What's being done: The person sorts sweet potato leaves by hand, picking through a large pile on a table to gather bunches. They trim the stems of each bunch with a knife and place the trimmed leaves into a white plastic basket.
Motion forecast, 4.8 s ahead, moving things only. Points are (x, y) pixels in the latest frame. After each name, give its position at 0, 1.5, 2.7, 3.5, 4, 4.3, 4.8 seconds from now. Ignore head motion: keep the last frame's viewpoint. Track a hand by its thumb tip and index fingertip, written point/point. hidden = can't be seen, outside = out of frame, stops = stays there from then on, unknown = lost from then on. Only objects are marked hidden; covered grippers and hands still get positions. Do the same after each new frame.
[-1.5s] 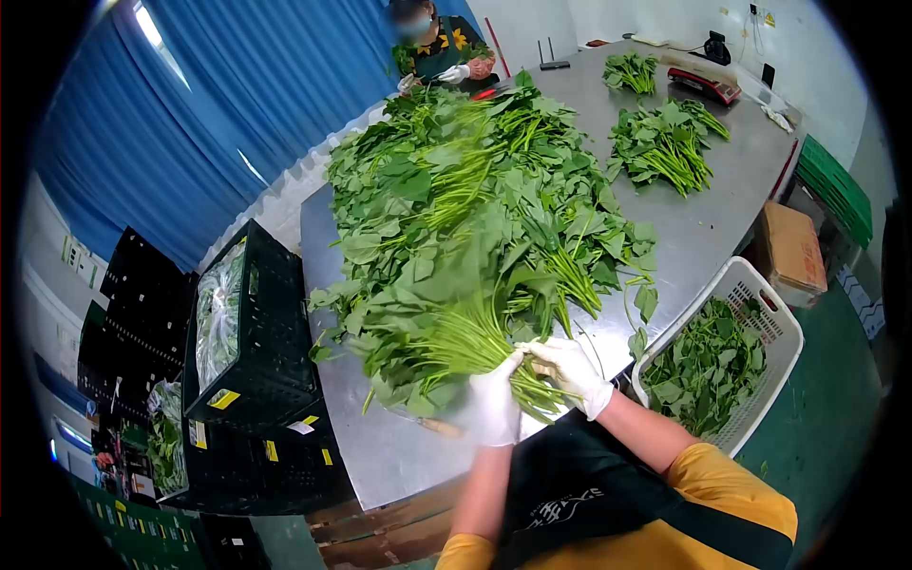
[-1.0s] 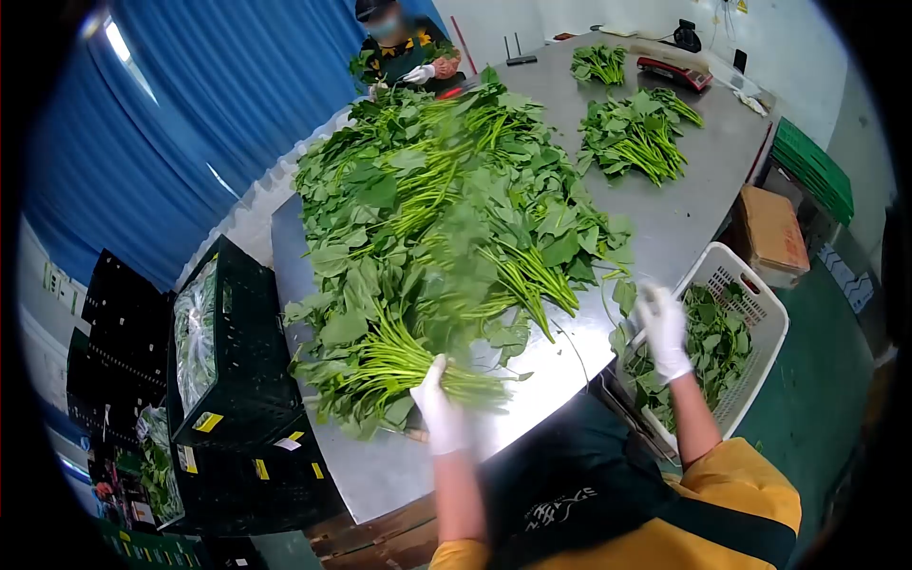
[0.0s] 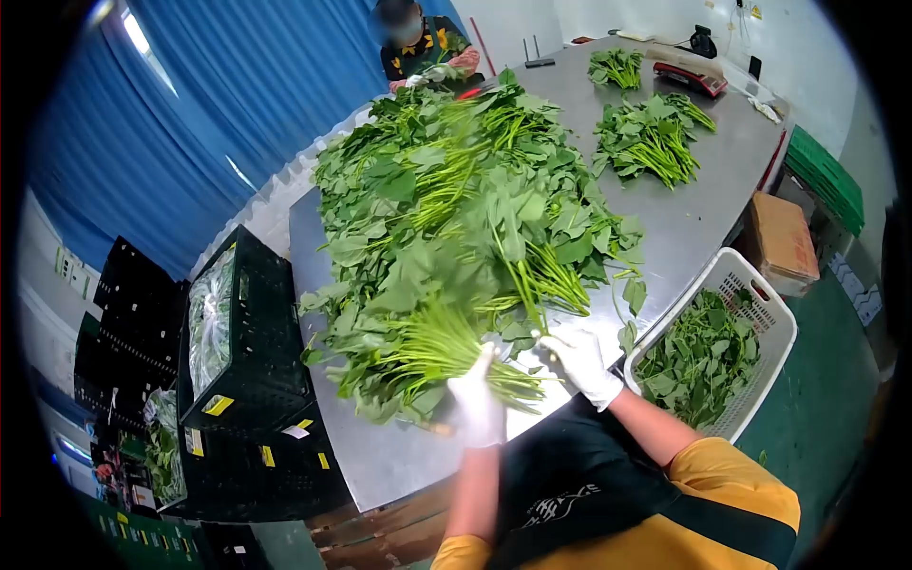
thick bunch of sweet potato leaves: (432, 351) (456, 338) (444, 354) (481, 340) (444, 345) (462, 336) (464, 332)
left hand: (490, 348)/(479, 340) (519, 350)/(504, 334) (513, 365)/(499, 348) (550, 359)/(538, 345) (518, 349)/(512, 336) (531, 355)/(521, 336) (521, 348)/(515, 337)
right hand: (546, 344)/(541, 339) (539, 370)/(538, 374) (526, 372)/(539, 366) (570, 359)/(560, 357) (716, 311)/(701, 303) (574, 348)/(559, 350) (637, 309)/(629, 309)

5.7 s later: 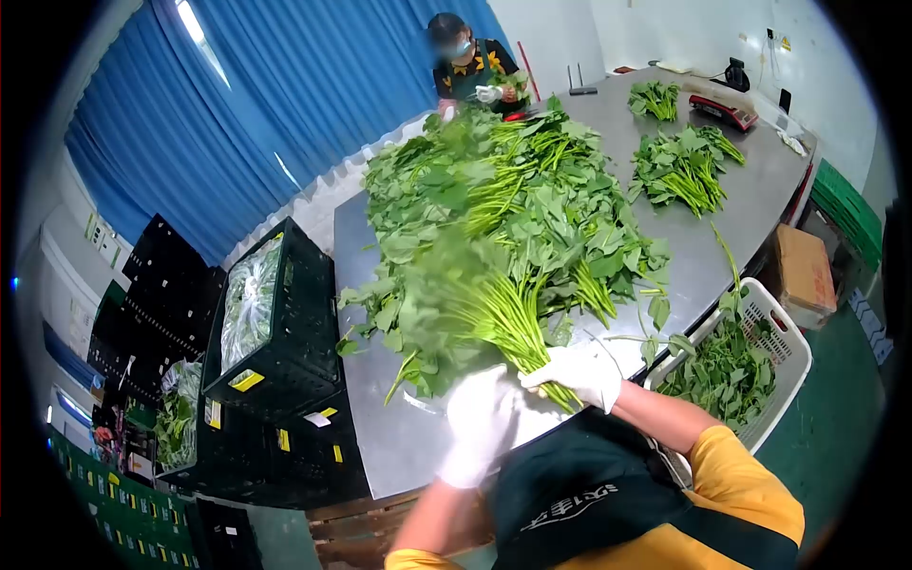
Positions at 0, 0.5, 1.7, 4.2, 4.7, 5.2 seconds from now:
thick bunch of sweet potato leaves: (492, 313) (359, 496) (649, 426) (529, 396) (665, 324) (698, 135)
wooden-handled knife: (425, 406) (456, 417) (724, 427) (549, 353) stops
left hand: (519, 392)/(510, 362) (401, 466)/(389, 449) (688, 379)/(686, 365) (626, 426)/(642, 404) (702, 402)/(733, 392) (632, 410)/(644, 372)
right hand: (523, 385)/(521, 380) (435, 414)/(441, 399) (715, 435)/(718, 440) (717, 406)/(725, 387) (685, 373)/(677, 370) (705, 179)/(721, 163)

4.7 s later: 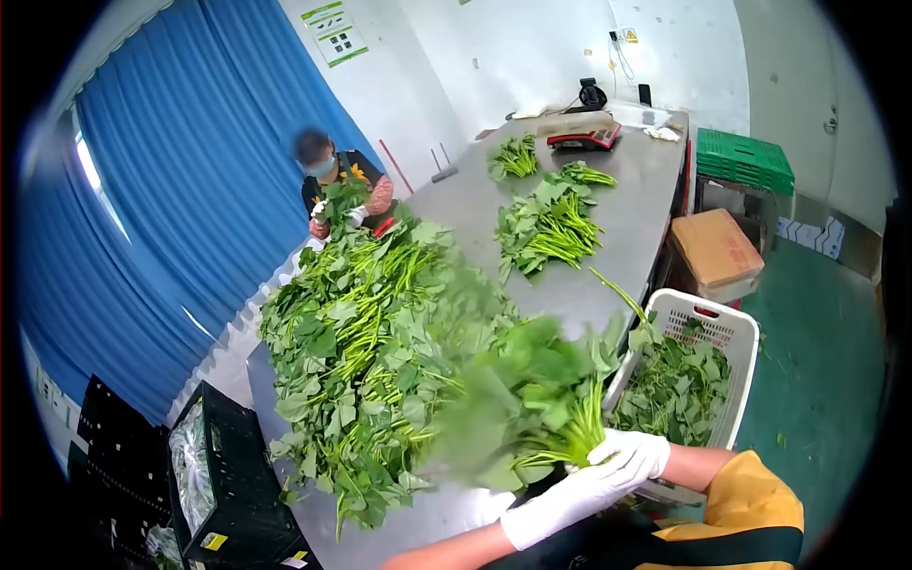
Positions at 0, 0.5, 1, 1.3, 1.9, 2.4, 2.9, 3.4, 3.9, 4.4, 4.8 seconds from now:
thick bunch of sweet potato leaves: (549, 413) (552, 185) (544, 228) stops
left hand: (614, 472)/(645, 453) (563, 485)/(560, 449) (562, 481)/(560, 442) (559, 472)/(553, 445) outside outside outside outside (461, 544)/(465, 541) (493, 507)/(497, 508) (525, 488)/(528, 491)
right hand: (586, 452)/(578, 450) (570, 229)/(583, 204) (569, 376)/(565, 342) (663, 397)/(667, 381) (531, 485)/(519, 468) (627, 475)/(626, 464) (505, 556)/(501, 557) (645, 436)/(645, 418) (629, 304)/(641, 306) (720, 450)/(734, 430) (719, 512)/(717, 525)

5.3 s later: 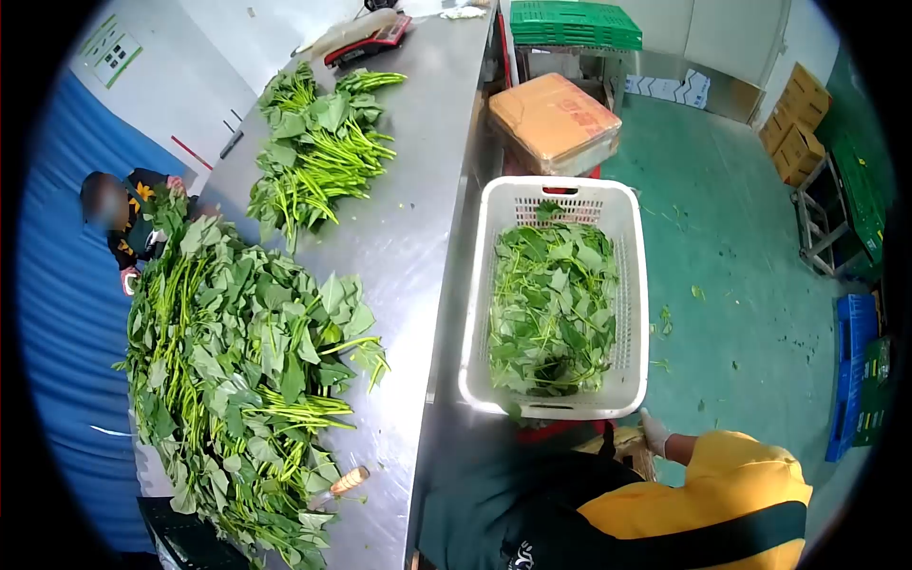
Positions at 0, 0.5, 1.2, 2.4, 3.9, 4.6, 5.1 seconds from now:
thin bunch of sweet potato leaves: hidden hidden hidden hidden (240, 421) (265, 482) (312, 486)
left hand: (409, 522)/(416, 520) (405, 527)/(414, 527) (441, 497)/(448, 500) outside outside (322, 513)/(315, 497) (349, 489)/(341, 482)
right hand: (640, 409)/(631, 425) (629, 412)/(628, 421) (626, 413)/(625, 424) (625, 415)/(626, 422) (316, 444)/(313, 442) (360, 517)/(355, 518) (391, 467)/(381, 468)

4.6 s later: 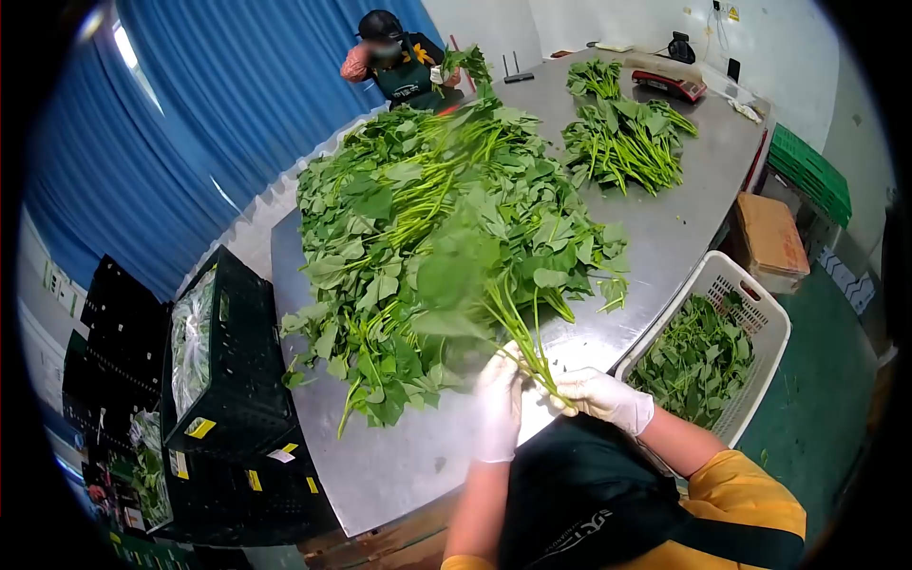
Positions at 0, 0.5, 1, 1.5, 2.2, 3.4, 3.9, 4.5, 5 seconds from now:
thin bunch of sweet potato leaves: (492, 306) (515, 341) (447, 347) (418, 372) (415, 363) (419, 367) (438, 330) (408, 354) (427, 342)
left hand: (525, 363)/(525, 348) (549, 363)/(545, 354) (496, 368)/(493, 361) (476, 369)/(480, 360) (513, 363)/(502, 345) (479, 374)/(484, 372) (512, 342)/(502, 333) (468, 351)/(460, 347) (490, 362)/(483, 350)
right hand: (554, 385)/(538, 387) (601, 365)/(588, 363) (576, 317)/(581, 301) (551, 331)/(547, 340) (541, 372)/(533, 388) (560, 327)/(566, 306) (537, 352)/(544, 345) (587, 316)/(585, 318) (522, 361)/(515, 373)

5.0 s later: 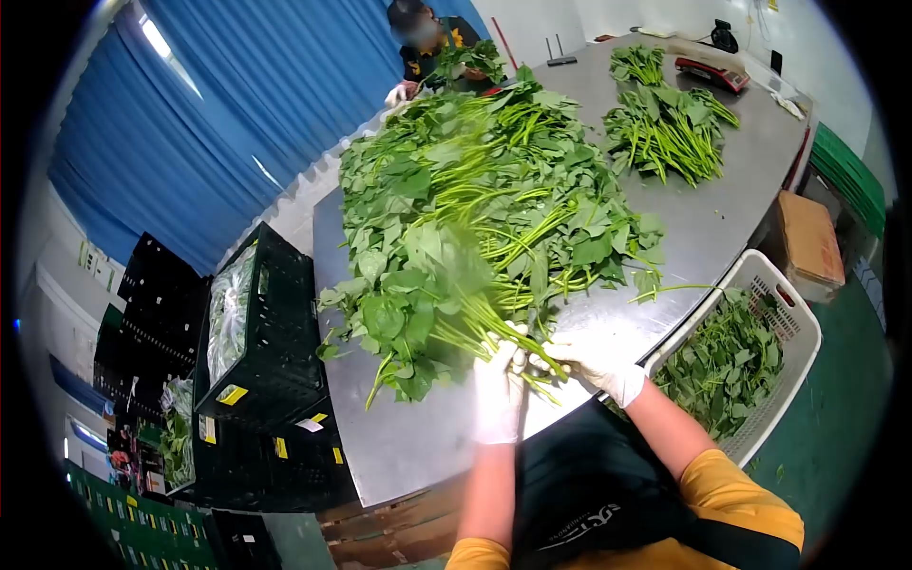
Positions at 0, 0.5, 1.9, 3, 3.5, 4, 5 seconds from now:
thin bunch of sweet potato leaves: (456, 322) (443, 332) (416, 364) (489, 304) (484, 317) (481, 322) (406, 335)
left hand: (516, 345)/(510, 333) (513, 342)/(507, 338) (463, 360)/(466, 350) (546, 323)/(538, 320) (543, 337)/(535, 326) (539, 341)/(538, 330) (433, 338)/(433, 332)
right hand: (546, 347)/(539, 358) (674, 288)/(650, 274) (609, 209)/(586, 206) (566, 332)/(562, 326) (558, 358)/(545, 336) (641, 325)/(641, 317) (554, 266)/(546, 231)

